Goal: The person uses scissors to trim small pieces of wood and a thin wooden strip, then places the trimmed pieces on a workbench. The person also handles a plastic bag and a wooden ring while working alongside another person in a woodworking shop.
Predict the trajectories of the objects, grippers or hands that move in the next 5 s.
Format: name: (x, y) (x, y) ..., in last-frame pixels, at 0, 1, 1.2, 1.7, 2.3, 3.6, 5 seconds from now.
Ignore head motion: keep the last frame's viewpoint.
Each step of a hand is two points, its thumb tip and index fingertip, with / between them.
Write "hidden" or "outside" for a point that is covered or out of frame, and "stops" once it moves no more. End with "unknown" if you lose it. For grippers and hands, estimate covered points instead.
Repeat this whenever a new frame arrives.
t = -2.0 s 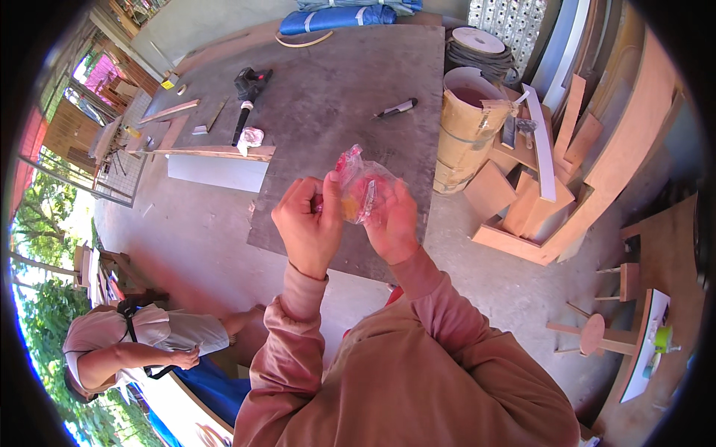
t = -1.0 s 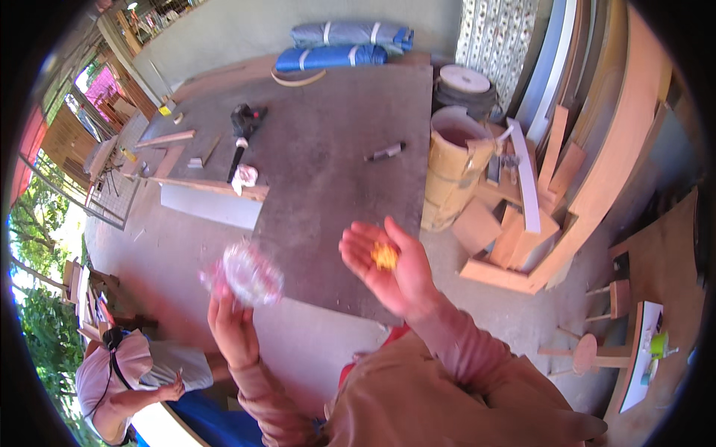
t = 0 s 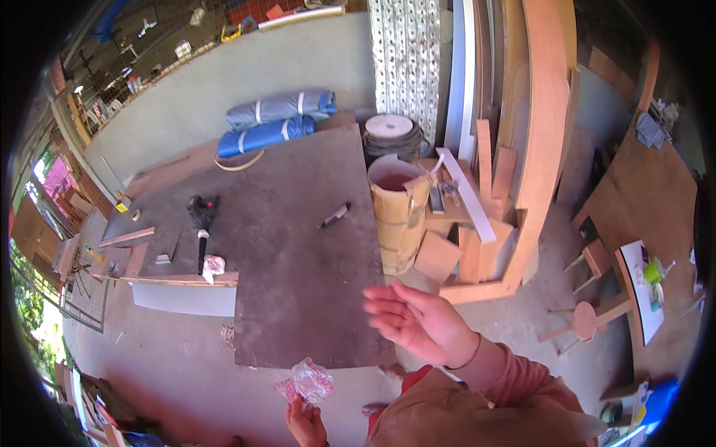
clear plastic bag with red print: (307, 382) (391, 161) (397, 161) hidden hidden hidden hidden
black and silver utility knife: (336, 215) (336, 215) (336, 215) (336, 215) (336, 215) (344, 205) outside
left hand: (301, 399)/(298, 391) (387, 178)/(366, 173) (403, 224)/(388, 216) (413, 388)/(400, 397) (469, 439)/(465, 444) outside outside/(497, 446)
right hand: (407, 280)/(376, 294) (475, 318)/(476, 320) (479, 315)/(479, 322) (421, 218)/(421, 223) (439, 341)/(444, 343) (350, 208)/(347, 198) outside

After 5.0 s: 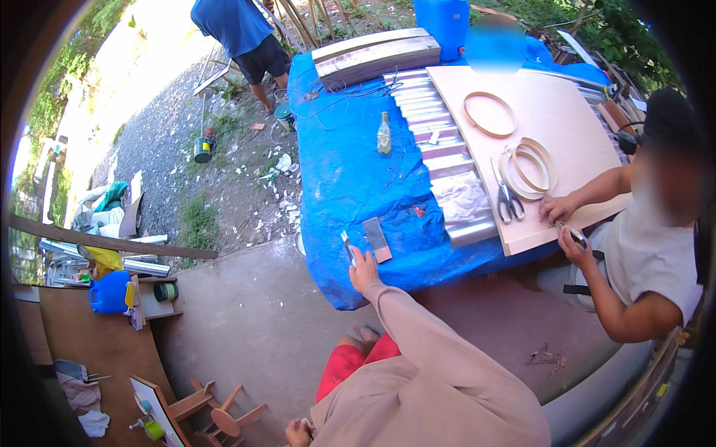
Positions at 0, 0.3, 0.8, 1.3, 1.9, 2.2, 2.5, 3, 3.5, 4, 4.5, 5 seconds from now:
black and silver utility knife: (350, 251) (337, 206) stops
small tan piece of wood: hidden hidden hidden (342, 316) (419, 404) (444, 411) (473, 392) (527, 291) (467, 191) (461, 132) hidden hidden
thin curled wooden strip: (490, 114) (490, 114) (490, 114) (490, 114) (490, 114) (490, 114) (490, 114) (490, 114) (490, 114) (490, 114) (490, 108) (533, 139)
left hand: (302, 417)/(303, 416) (298, 403)/(299, 402) (263, 313)/(263, 314) (333, 313)/(336, 306) (409, 397)/(410, 392) (437, 407)/(435, 403) (465, 388)/(468, 383) (523, 289)/(524, 286) (463, 185)/(461, 187) (460, 140)/(463, 134) (470, 107)/(470, 104) (502, 51)/(491, 35)
right hand: (352, 267)/(354, 247) (338, 227)/(339, 210) (277, 302)/(281, 285) (344, 328)/(354, 325) (424, 412)/(430, 415) (446, 418)/(449, 423) (476, 396)/(483, 395) (529, 295)/(531, 296) (530, 239)/(536, 224) (530, 345)/(529, 346) (532, 397)/(536, 396) (526, 380)/(522, 380)

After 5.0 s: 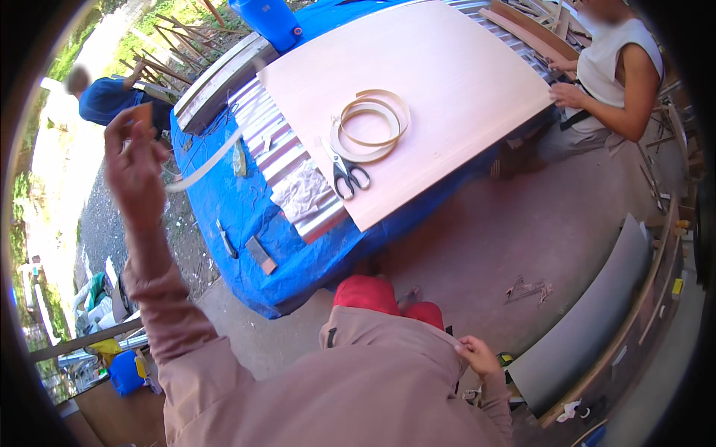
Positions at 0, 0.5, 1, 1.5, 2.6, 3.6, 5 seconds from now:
thin curled wooden strip: (213, 162) (309, 351) (449, 365) (403, 364) (451, 345) (371, 388) (398, 356)
left hand: (140, 127)/(139, 113) (268, 336)/(249, 313) (378, 372)/(381, 372) (366, 383)/(361, 388) (383, 387)/(383, 386) outside (322, 406)/(328, 395)
right hand: (455, 350)/(454, 348) (429, 374)/(413, 369) (394, 379)/(382, 366) (366, 386)/(358, 388) (392, 379)/(385, 371) (385, 362)/(384, 359) (392, 357)/(392, 357)

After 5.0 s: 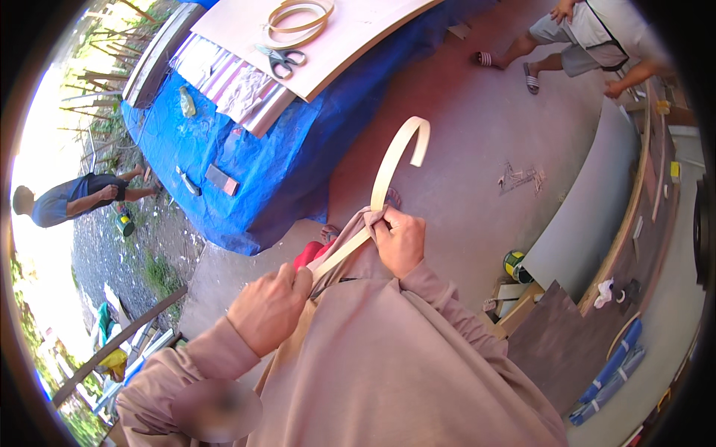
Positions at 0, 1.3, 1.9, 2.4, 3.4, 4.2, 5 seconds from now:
thin curled wooden strip: (375, 207) (64, 332) (87, 246) (358, 258) (415, 232) (353, 244) (349, 246)
left hand: (293, 299)/(297, 280) (61, 375)/(54, 355) (98, 313)/(89, 282) (328, 306)/(324, 304) (370, 270)/(360, 284) (341, 279)/(346, 248) (275, 259)/(301, 259)
right hand: (370, 215)/(371, 217) (339, 233)/(331, 230) (349, 271)/(335, 260) (343, 302)/(329, 292) (388, 248)/(377, 243) (371, 225)/(360, 221) (360, 220)/(361, 220)

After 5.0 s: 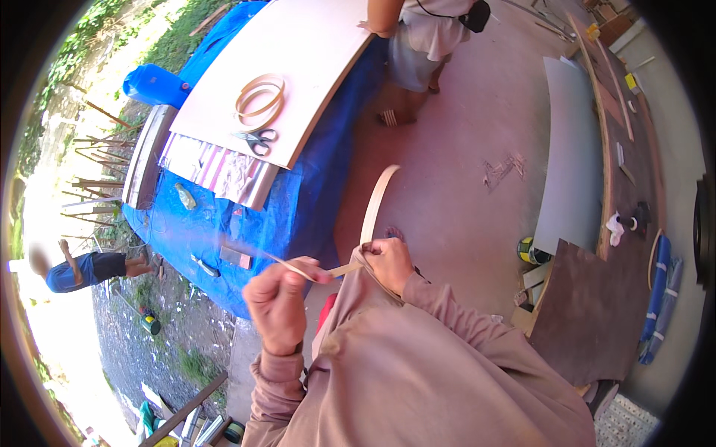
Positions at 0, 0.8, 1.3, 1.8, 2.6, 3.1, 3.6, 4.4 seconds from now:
thin curled wooden strip: (352, 266) (324, 236) (298, 208) (351, 268) (374, 226) (386, 228) (388, 244) (337, 314)
right hand: (360, 250)/(361, 251) (373, 254)/(379, 259) (365, 255)/(353, 259) (401, 231)/(388, 231) (379, 261)/(368, 265) (383, 255)/(374, 254) (382, 263)/(373, 267) (379, 245)/(380, 244)

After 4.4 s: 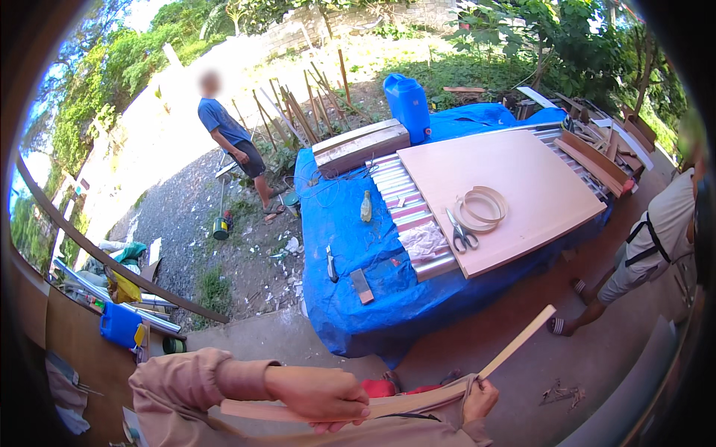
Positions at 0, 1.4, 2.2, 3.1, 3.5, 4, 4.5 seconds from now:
thin curled wooden strip: (431, 398) (186, 325) (298, 356) (389, 427) (416, 370) (443, 332) (502, 358)
left hand: (371, 414)/(350, 425) (114, 291)/(117, 294) (230, 383)/(242, 378) (296, 435)/(292, 418) (370, 327)/(367, 324) (427, 217)/(425, 213) (429, 213)/(429, 212)
right hand: (475, 379)/(475, 378) (416, 390)/(410, 385) (407, 397)/(392, 380) (471, 383)/(445, 393) (466, 343)/(437, 356) (524, 311)/(496, 318) (542, 352)/(522, 342)

